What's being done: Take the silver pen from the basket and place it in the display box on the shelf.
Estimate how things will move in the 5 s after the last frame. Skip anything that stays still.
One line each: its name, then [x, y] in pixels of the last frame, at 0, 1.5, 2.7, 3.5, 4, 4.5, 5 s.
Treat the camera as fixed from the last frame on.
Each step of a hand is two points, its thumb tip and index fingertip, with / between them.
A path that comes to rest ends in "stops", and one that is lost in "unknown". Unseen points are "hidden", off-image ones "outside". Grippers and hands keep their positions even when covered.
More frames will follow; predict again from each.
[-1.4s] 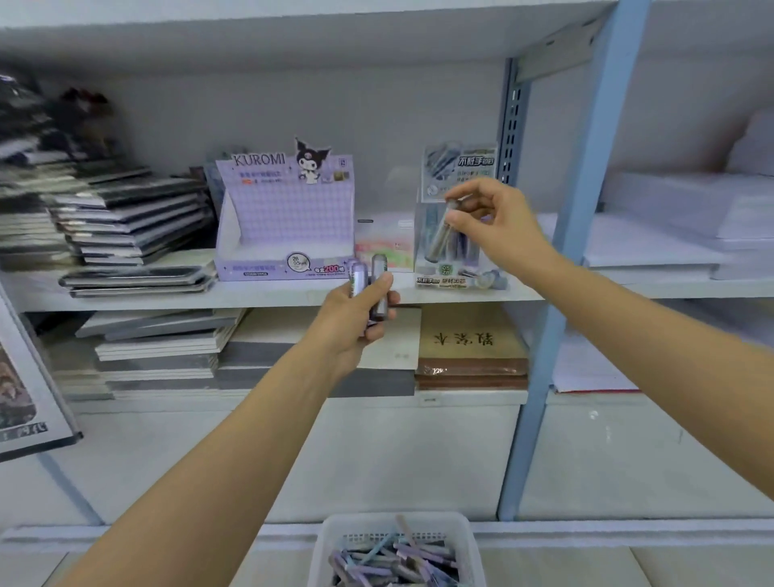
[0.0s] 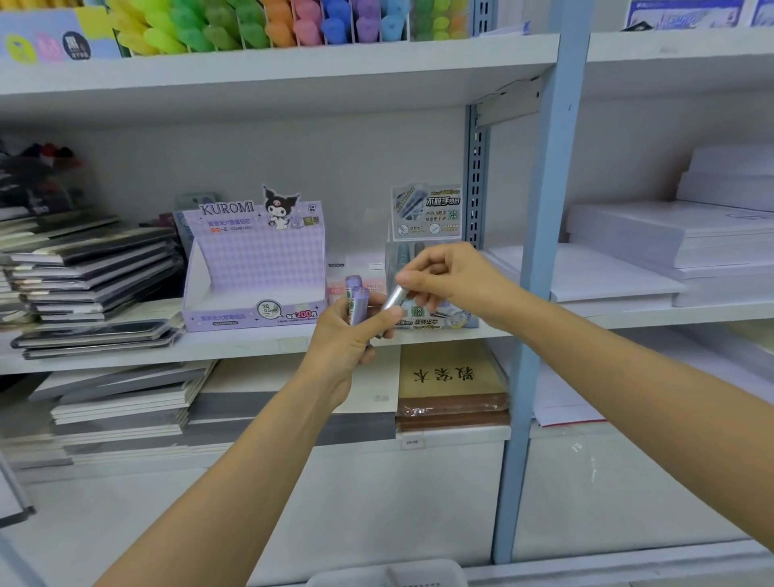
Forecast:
short silvery purple pen: [394, 301] [451, 260] [459, 264] stops
short silvery purple pen: [359, 306] [395, 284] [458, 242] [460, 266] [457, 271] stops
short silvery purple pen: [352, 293] [376, 298] [394, 314] [395, 303] [401, 302] [428, 292] [461, 245]
left hand: [401, 305]/[386, 301] [404, 288]/[401, 296] [400, 285]/[420, 286] [402, 294]/[410, 284] [407, 294]/[410, 286] [427, 283]/[431, 279] [417, 315]/[419, 291]
right hand: [399, 278]/[401, 280] [461, 250]/[449, 243] [469, 206]/[467, 209] [454, 244]/[456, 247] [454, 239]/[453, 247] [433, 253]/[427, 247] [480, 217]/[472, 212]

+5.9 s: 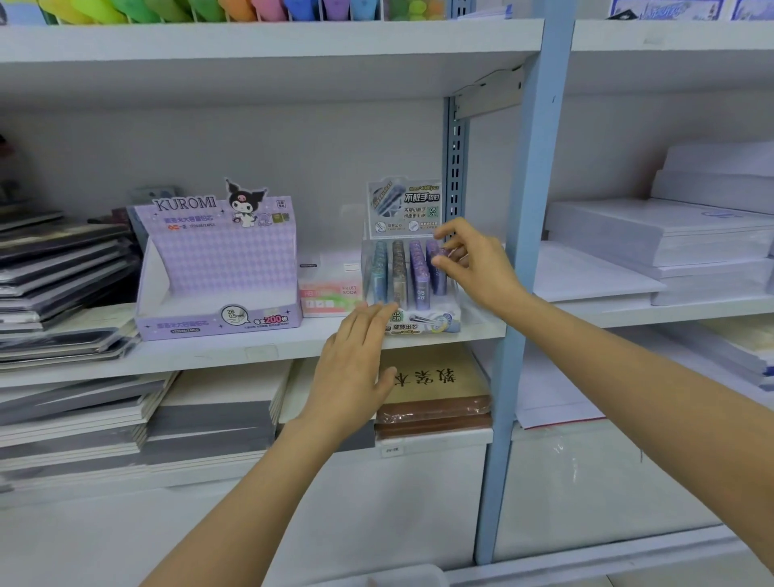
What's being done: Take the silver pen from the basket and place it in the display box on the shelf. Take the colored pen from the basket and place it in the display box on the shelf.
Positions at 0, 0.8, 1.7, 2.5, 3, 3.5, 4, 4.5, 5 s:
slim purple pen: hidden hidden hidden outside outside outside [347, 500] [298, 438] [359, 327]
teal-capped gradient pen: hidden hidden hidden hidden outside [318, 574] [267, 507] [261, 434] [254, 341]
purple-capped gradient pen: hidden hidden hidden hidden hidden hidden [288, 568] [265, 513] [252, 423]
teal-capped gradient pen: hidden hidden hidden hidden outside [294, 561] [243, 491] [246, 419] [240, 328]
left hand: [394, 362]/[394, 299] [305, 571]/[317, 534] outside outside [349, 582]/outside [313, 552]/[337, 556] [267, 481]/[266, 500] [292, 418]/[294, 431] [273, 338]/[285, 333]
right hand: [436, 259]/[435, 248] [347, 509]/[346, 514] outside outside outside outside [340, 491]/[336, 518] [312, 403]/[297, 398] [340, 274]/[336, 284]

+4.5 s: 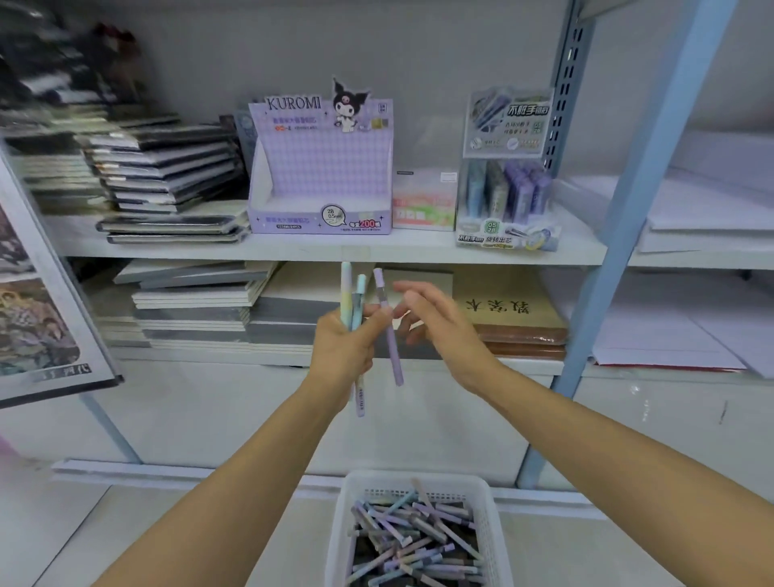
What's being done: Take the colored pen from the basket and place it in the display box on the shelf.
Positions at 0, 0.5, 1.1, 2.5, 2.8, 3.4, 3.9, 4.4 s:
slim purple pen: [388, 327] [460, 230] [473, 207] [416, 143] [413, 150] [416, 157] [415, 147] [415, 147]
teal-capped gradient pen: [358, 317] [359, 235] [383, 191] [367, 166] [368, 169] [370, 166] [385, 147] [455, 86]
purple-capped gradient pen: [359, 381] [352, 305] [378, 248] [365, 223] [365, 226] [367, 224] [376, 202] [382, 173]
teal-capped gradient pen: [346, 303] [347, 219] [376, 172] [359, 145] [360, 146] [363, 146] [362, 131] [360, 113]
left hand: [386, 308]/[386, 320] [376, 231]/[386, 229] [398, 186]/[399, 173] [398, 157]/[395, 163] [399, 161]/[396, 168] [398, 158]/[398, 163] [385, 134]/[405, 140] [383, 105]/[404, 123]
right hand: [405, 297]/[390, 292] [448, 171]/[441, 182] [459, 155]/[448, 166] [424, 113]/[423, 110] [420, 116]/[420, 117] [421, 126]/[424, 116] [399, 99]/[399, 113] [496, 30]/[495, 34]

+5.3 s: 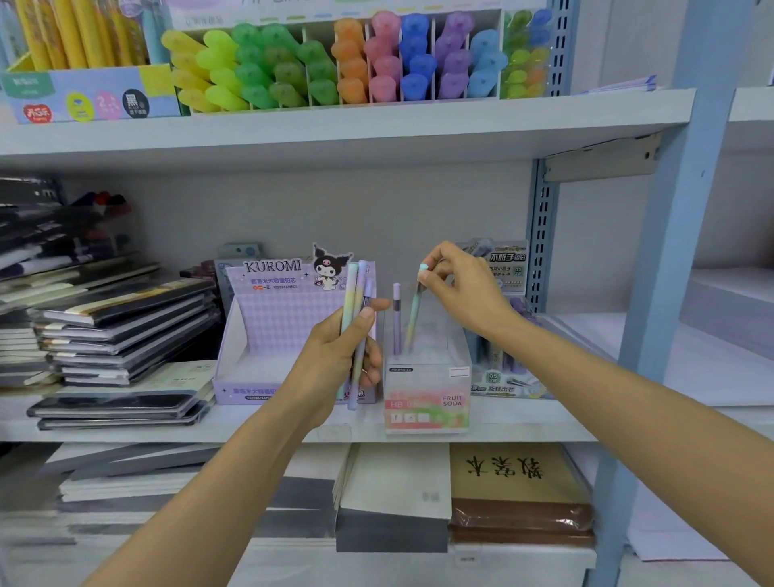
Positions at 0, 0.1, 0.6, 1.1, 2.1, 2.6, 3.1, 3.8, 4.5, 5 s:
purple-capped gradient pen: [358, 357] [357, 357] [362, 349] [362, 346] [437, 298] [426, 311] [417, 317] stops
purple-capped gradient pen: [358, 309] [358, 309] [361, 314] [360, 312] [382, 299] [374, 305] [376, 307] [391, 304] [397, 296] [458, 273]
teal-capped gradient pen: [348, 305] [349, 305] [353, 311] [351, 309] [369, 300] [363, 308] [364, 310] [321, 290] [333, 273] [358, 284]
left hand: [371, 307]/[392, 303] [371, 307]/[391, 302] [372, 313]/[391, 313] [372, 310]/[395, 328] [375, 319]/[399, 322] [372, 318]/[394, 319] [374, 321]/[396, 319] [369, 313]/[371, 311] [391, 281]/[392, 286] [356, 294]/[380, 298]
right hand: [422, 271]/[427, 273] [425, 269]/[429, 271] [420, 272]/[424, 274] [413, 282]/[415, 279] [445, 262]/[443, 272] [424, 280]/[426, 278] [421, 282]/[420, 275] [430, 295]/[428, 292] [418, 308]/[419, 317] [474, 232]/[475, 223]

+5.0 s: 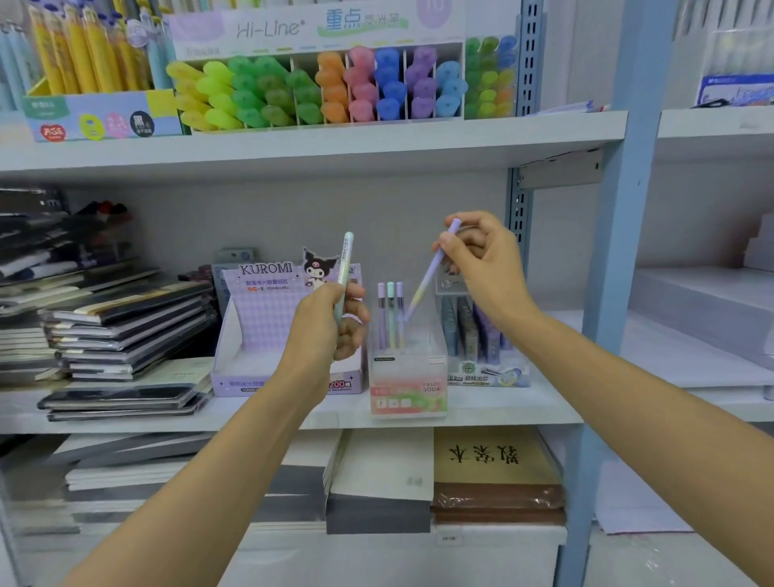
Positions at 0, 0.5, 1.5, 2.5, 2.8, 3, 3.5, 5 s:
purple-capped gradient pen: [431, 271] [418, 307] [412, 313] stops
teal-capped gradient pen: [342, 282] [352, 317] [391, 293] [445, 268] [427, 303] [426, 307] [421, 314] hidden
left hand: [340, 292]/[362, 295] [355, 302]/[369, 315] [393, 314]/[389, 306] [399, 364]/[406, 342] [396, 389]/[407, 349] [394, 388]/[404, 347] [397, 399]/[398, 337] outside
right hand: [445, 235]/[447, 227] [416, 282]/[420, 280] [416, 251]/[406, 262] [465, 231]/[468, 230] [432, 276]/[432, 275] [426, 279]/[427, 280] [428, 282]/[422, 277] outside

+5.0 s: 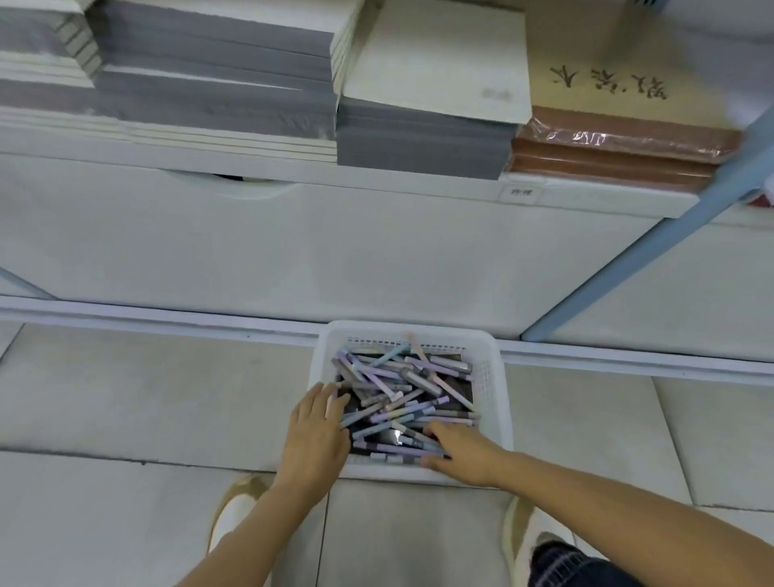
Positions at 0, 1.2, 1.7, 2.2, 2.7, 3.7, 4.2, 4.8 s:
slim pale pink pen: hidden hidden [427, 342] [434, 308] [386, 216] hidden hidden hidden
bunch of blue and lilac pens: [405, 448] [432, 431] [409, 367] [374, 335] [230, 211] hidden hidden hidden
left hand: [340, 435]/[346, 402] [441, 442]/[428, 434] [439, 361]/[432, 384] [423, 324]/[420, 336] [250, 116]/[293, 155] unknown
right hand: [417, 457]/[426, 438] [448, 405]/[447, 422] [444, 330]/[434, 325] [435, 286]/[435, 286] [465, 259]/[452, 236] unknown

